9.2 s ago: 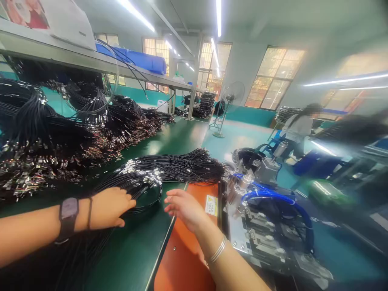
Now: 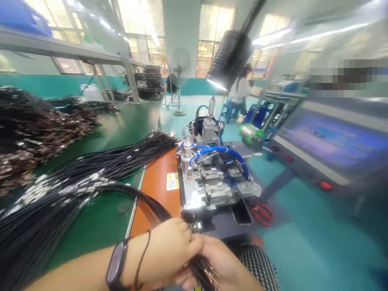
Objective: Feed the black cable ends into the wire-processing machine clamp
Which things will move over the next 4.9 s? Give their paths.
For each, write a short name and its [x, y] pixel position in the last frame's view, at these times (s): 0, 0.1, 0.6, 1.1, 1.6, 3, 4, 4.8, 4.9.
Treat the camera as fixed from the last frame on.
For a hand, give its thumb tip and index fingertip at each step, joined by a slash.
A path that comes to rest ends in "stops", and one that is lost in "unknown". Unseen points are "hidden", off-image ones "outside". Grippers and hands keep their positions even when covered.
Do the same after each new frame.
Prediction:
bundle of black cables with stripped ends: [149, 202] [146, 200] [150, 197] [152, 200] [158, 200] [157, 199] [159, 198] stops
left hand: [188, 255]/[190, 246] [187, 253]/[190, 245] [185, 241]/[193, 232] [187, 247]/[196, 237] [187, 237]/[193, 237] [186, 228]/[187, 236] [182, 234]/[196, 227] [181, 233]/[199, 225] [181, 233]/[200, 223]
right hand: [184, 241]/[175, 249] [179, 237]/[174, 246] [199, 235]/[197, 236] [198, 243]/[195, 226] [199, 235]/[200, 222] [203, 227]/[200, 232] [205, 226]/[205, 228] [204, 221]/[204, 223] [204, 221]/[204, 224]

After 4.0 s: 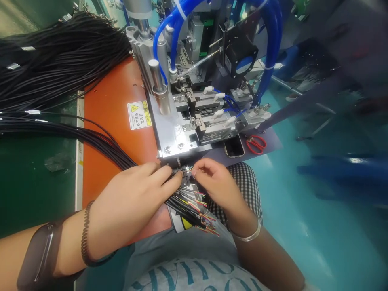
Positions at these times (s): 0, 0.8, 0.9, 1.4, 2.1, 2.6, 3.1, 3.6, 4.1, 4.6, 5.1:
bundle of black cables with stripped ends: [103, 145] [101, 144] [102, 143] [104, 144] [104, 146] [102, 148] [96, 147] [87, 150] [84, 146] stops
single black cable: [97, 125] [96, 124] [96, 124] [97, 125] [96, 125] [96, 125] [105, 117] stops
left hand: [159, 187]/[180, 176] [158, 187]/[185, 172] [158, 187]/[186, 171] [156, 187]/[185, 170] [155, 185]/[184, 170] [155, 185]/[181, 172] [156, 191]/[161, 191] [155, 194]/[164, 183] [167, 185]/[182, 170] [166, 186]/[169, 184] [163, 185]/[163, 192]
right hand: [193, 172]/[193, 174] [192, 167]/[192, 168] [192, 166]/[192, 169] [194, 167]/[192, 172] [194, 167]/[193, 171] [191, 167]/[190, 167] [190, 167]/[191, 170] [194, 207]/[181, 208] [187, 182]/[179, 180] [196, 178]/[193, 171] [189, 182]/[186, 186]

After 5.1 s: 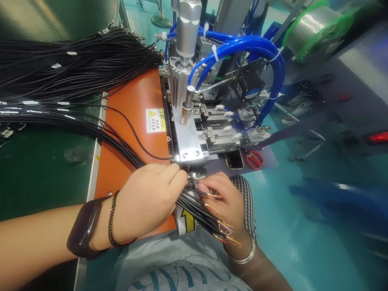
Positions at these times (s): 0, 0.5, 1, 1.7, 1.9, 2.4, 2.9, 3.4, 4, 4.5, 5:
single black cable: [118, 136] [119, 135] [124, 135] [127, 136] [128, 136] [127, 135] [127, 136] [127, 137] [128, 136] [123, 129] [123, 129]
left hand: [175, 186]/[175, 192] [174, 186]/[174, 192] [173, 184]/[188, 177] [172, 185]/[191, 177] [172, 185]/[193, 177] [174, 186]/[192, 178] [175, 188]/[193, 178] [173, 188]/[193, 177] [173, 187]/[196, 175] [170, 189]/[177, 191] [168, 197]/[175, 191]
right hand: [199, 186]/[195, 189] [198, 183]/[192, 186] [199, 176]/[201, 181] [199, 177]/[199, 179] [199, 176]/[198, 176] [201, 173]/[198, 177] [201, 171]/[200, 176] [200, 172]/[200, 178] [198, 174]/[199, 177] [198, 172]/[198, 175] [202, 212]/[195, 210]

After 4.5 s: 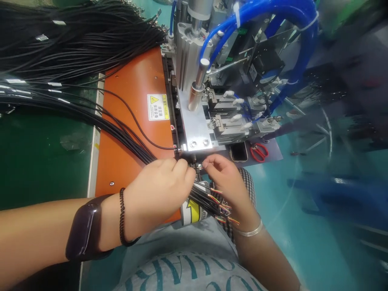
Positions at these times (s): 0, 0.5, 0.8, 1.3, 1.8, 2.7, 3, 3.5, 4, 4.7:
bundle of black cables with stripped ends: [116, 133] [116, 135] [111, 131] [107, 128] [110, 130] [116, 130] [116, 129] [114, 129] [113, 129] [109, 134]
single black cable: hidden hidden hidden [112, 113] [115, 115] [122, 118] [122, 117] [121, 117] [120, 116] [117, 105]
left hand: [175, 180]/[182, 181] [173, 188]/[180, 182] [169, 179]/[180, 172] [185, 174]/[187, 176] [183, 175]/[184, 180] [177, 174]/[192, 169] [177, 174]/[193, 170] [176, 176]/[196, 169] [180, 175]/[194, 169] [176, 186]/[178, 184]
right hand: [204, 163]/[203, 166] [209, 203]/[202, 201] [203, 188]/[197, 187] [213, 173]/[211, 169] [210, 172]/[205, 176] [203, 167]/[204, 172] [205, 168]/[204, 171] [206, 165]/[205, 167] [204, 167]/[199, 160] [203, 161]/[203, 166]

